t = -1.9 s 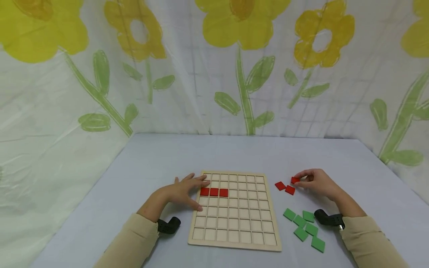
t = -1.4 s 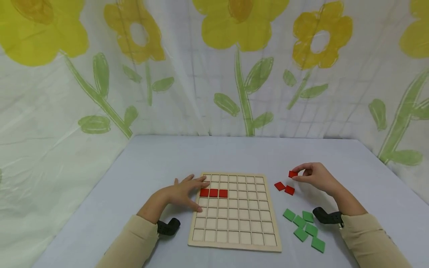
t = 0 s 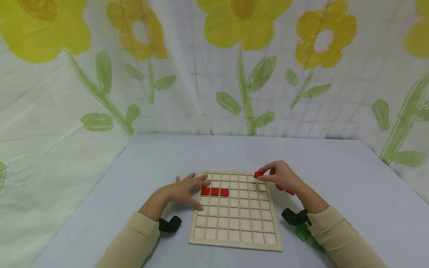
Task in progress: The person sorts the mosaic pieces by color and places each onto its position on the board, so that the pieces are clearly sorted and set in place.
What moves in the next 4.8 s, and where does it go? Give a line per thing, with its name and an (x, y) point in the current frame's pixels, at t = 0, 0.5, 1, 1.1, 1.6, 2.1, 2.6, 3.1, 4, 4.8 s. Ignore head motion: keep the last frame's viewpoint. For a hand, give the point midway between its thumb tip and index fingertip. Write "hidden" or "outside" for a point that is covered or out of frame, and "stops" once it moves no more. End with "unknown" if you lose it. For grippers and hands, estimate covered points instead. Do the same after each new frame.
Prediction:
red square tile: (258, 175) (248, 175) (241, 177) (241, 177) (238, 182) (234, 187) (234, 191) stops
right hand: (255, 176) (245, 178) (238, 180) (237, 180) (234, 184) (230, 189) (229, 192) (229, 193) (254, 178) (278, 179)

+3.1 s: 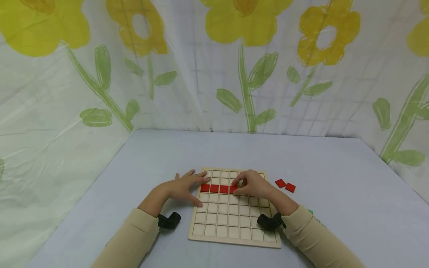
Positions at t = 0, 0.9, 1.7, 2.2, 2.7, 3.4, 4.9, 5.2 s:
red square tile: (290, 188) (290, 188) (290, 188) (290, 188) (290, 188) (290, 188) (290, 182) (282, 180)
right hand: (229, 190) (254, 176) (278, 177) (284, 181) (288, 187) (288, 190) (289, 184) (281, 182)

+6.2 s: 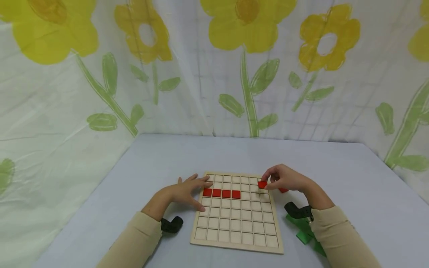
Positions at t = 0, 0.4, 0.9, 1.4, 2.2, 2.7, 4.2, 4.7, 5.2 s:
red square tile: (262, 185) (258, 185) (252, 187) (249, 191) (245, 194) stops
right hand: (261, 186) (256, 186) (250, 188) (247, 192) (244, 195) (244, 196) (254, 189) (268, 185) (274, 183)

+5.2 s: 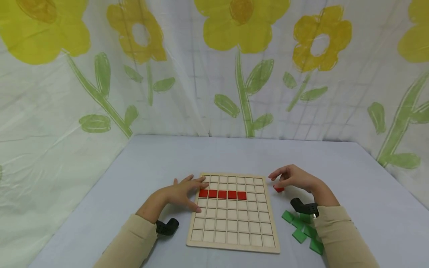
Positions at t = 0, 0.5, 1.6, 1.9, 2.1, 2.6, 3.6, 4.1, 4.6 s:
red square tile: (279, 189) (279, 189) (278, 187) (277, 188) (277, 187) (278, 188) (271, 180) (263, 184) (257, 188)
right hand: (270, 182) (275, 183) (277, 189) (276, 188) (276, 189) (277, 189) (269, 183) (261, 187) (254, 190)

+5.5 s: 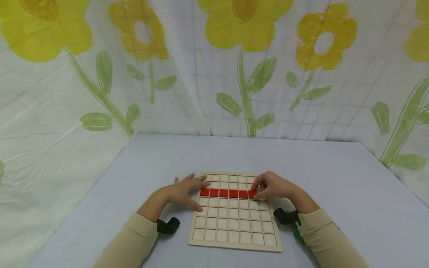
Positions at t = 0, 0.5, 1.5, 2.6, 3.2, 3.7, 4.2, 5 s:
right hand: (251, 196) (250, 196) (255, 187) (298, 203) (311, 223) (316, 233) (319, 241) (317, 246)

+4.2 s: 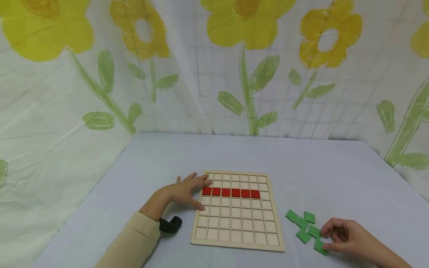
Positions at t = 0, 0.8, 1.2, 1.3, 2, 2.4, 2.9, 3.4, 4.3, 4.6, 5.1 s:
green square tile: (320, 247) (320, 246) (320, 245) (320, 245) (321, 239) (308, 229) (283, 212) (263, 199) (234, 185) (222, 185) (208, 194)
right hand: (322, 241) (320, 247) (319, 246) (320, 246) (320, 239) (308, 230) (282, 212) (261, 201) (232, 186) (220, 187) (205, 196)

